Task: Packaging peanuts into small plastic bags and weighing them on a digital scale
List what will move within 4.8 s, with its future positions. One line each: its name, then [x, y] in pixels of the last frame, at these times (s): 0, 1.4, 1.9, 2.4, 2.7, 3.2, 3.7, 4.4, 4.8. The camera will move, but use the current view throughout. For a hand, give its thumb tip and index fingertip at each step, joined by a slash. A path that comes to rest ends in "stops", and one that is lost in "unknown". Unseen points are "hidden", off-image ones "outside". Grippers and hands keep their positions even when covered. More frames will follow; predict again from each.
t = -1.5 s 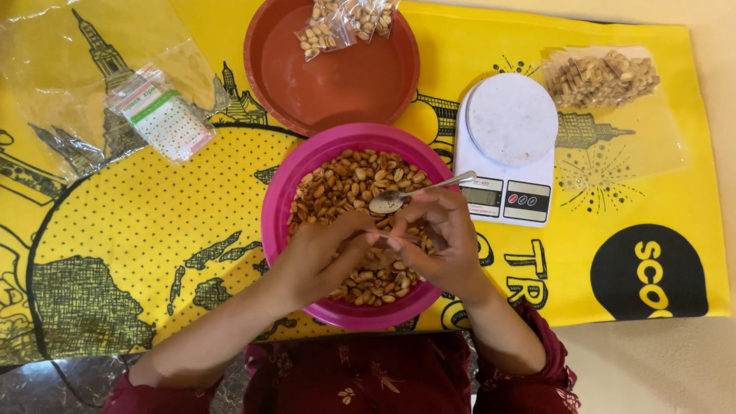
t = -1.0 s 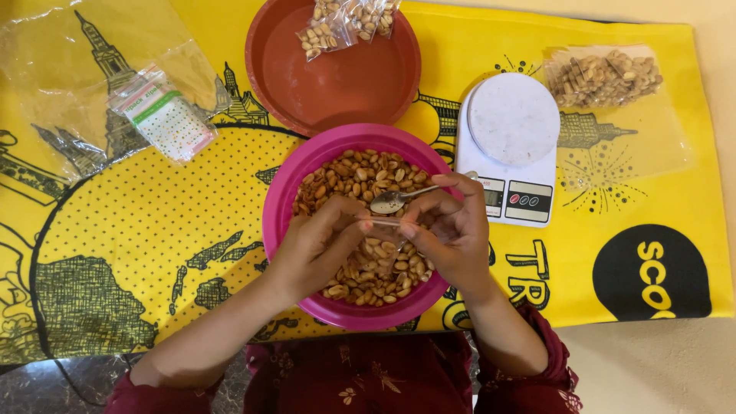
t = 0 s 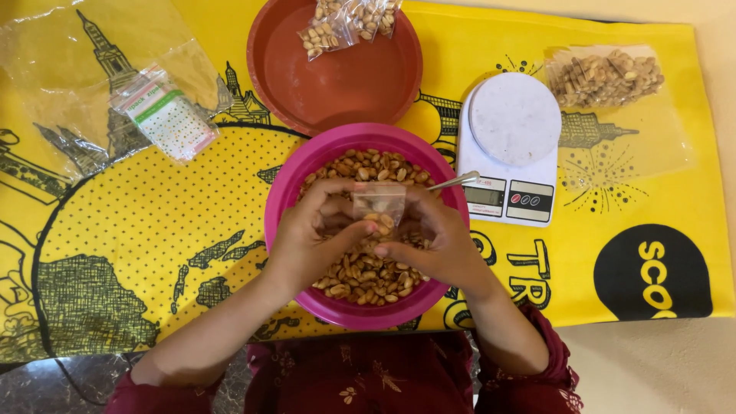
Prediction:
small zip bag of peanuts: [378, 210] [387, 218] [386, 219] [383, 199] [384, 200] [390, 208] [376, 200] [388, 196] [390, 195]
left hand: [369, 227]/[361, 187] [378, 239]/[378, 219] [381, 237]/[379, 219] [381, 240]/[372, 198] [377, 240]/[372, 192] [375, 240]/[380, 205] [372, 231]/[369, 203] [376, 233]/[370, 207] [372, 225]/[370, 197]
right hand: [371, 257]/[382, 197] [378, 236]/[379, 212] [384, 233]/[386, 207] [383, 237]/[392, 201] [381, 244]/[387, 201] [378, 240]/[381, 207] [381, 232]/[381, 220] [383, 228]/[386, 212] [391, 218]/[394, 208]

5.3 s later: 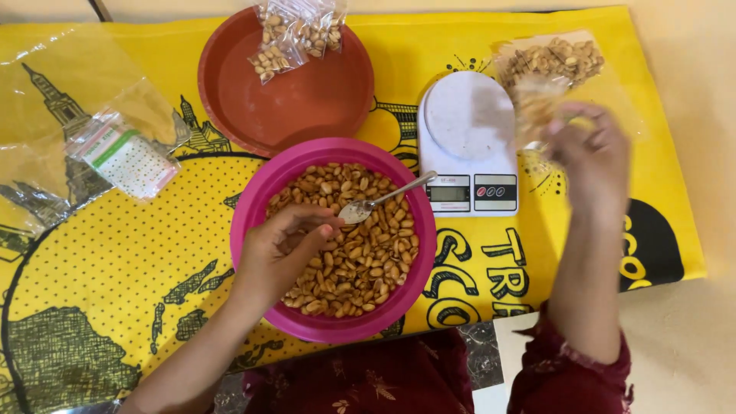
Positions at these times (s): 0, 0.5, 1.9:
small zip bag of peanuts: [536, 113] [610, 45] [614, 31]
right hand: [554, 129]/[559, 110] [631, 51]/[630, 38] [516, 375]/[547, 370]

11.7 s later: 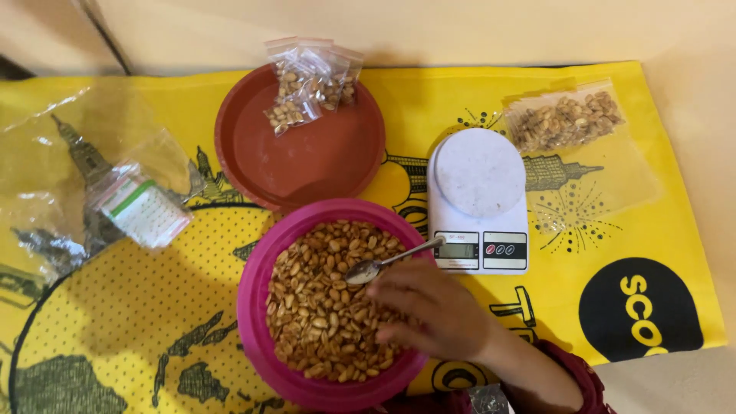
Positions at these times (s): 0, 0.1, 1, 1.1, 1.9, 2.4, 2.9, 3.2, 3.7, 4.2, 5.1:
small zip bag of peanuts: hidden hidden [267, 199] [286, 268] [347, 284] [337, 283] [346, 276] [354, 284] [355, 294] [355, 294] [348, 302]
metal spoon: [394, 259] [385, 269] [384, 303] [385, 311] [372, 394] stops
right hand: [376, 338]/[370, 294] [392, 296]/[395, 269] [429, 231]/[425, 223] [427, 233]/[421, 227] [370, 262]/[369, 227] [367, 292]/[360, 264] [372, 287]/[377, 268] [367, 298]/[373, 280] [359, 310]/[363, 296] [358, 318]/[363, 303] [352, 315]/[350, 317]

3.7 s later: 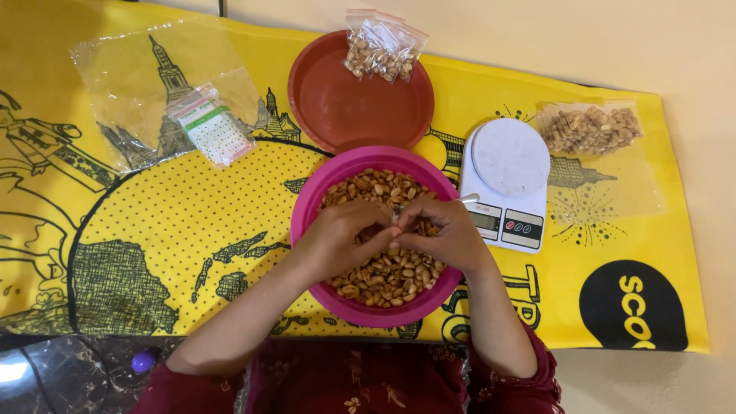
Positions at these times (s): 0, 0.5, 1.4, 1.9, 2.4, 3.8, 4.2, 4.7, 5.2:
left hand: [403, 232]/[396, 231] [398, 232]/[397, 229] [387, 233]/[392, 227] [391, 224]/[395, 224] [390, 234]/[393, 235] [382, 232]/[378, 234] [391, 236]/[387, 236] [390, 240]/[385, 173] [380, 227]/[379, 185]
right hand: [390, 237]/[396, 225] [388, 243]/[396, 230] [389, 230]/[388, 232] [389, 233]/[390, 226] [380, 248]/[391, 232] [392, 227]/[404, 240] [398, 229]/[402, 230] [406, 226]/[416, 226] [408, 219]/[408, 209]

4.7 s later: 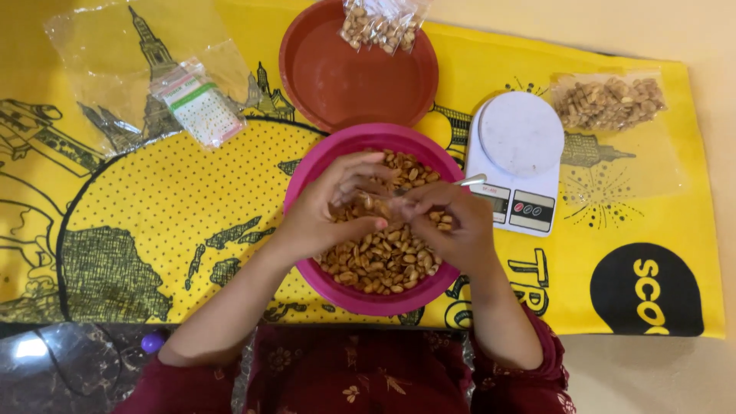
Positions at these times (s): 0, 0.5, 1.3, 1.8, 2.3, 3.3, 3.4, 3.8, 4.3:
small zip bag of peanuts: [375, 207] [376, 201] [369, 181] [363, 181] [362, 183] [359, 183] [359, 183] [360, 186] [367, 189]
metal spoon: [460, 183] [460, 183] [427, 185] [443, 179] [465, 183] [461, 186] [456, 186] [434, 183] [437, 178]
left hand: [387, 226]/[381, 152] [377, 212]/[376, 166] [374, 200]/[374, 162] [372, 199]/[368, 161] [375, 200]/[369, 166] [372, 197]/[365, 166] [373, 196]/[367, 166] [376, 200]/[371, 170] [377, 206]/[371, 170]
right hand: [405, 210]/[416, 210] [408, 203]/[407, 192] [441, 169]/[463, 146] [465, 164]/[463, 163] [534, 183]/[507, 173] [527, 186]/[503, 177] [522, 185]/[497, 176] [476, 182]/[458, 176] [483, 166]/[458, 164]

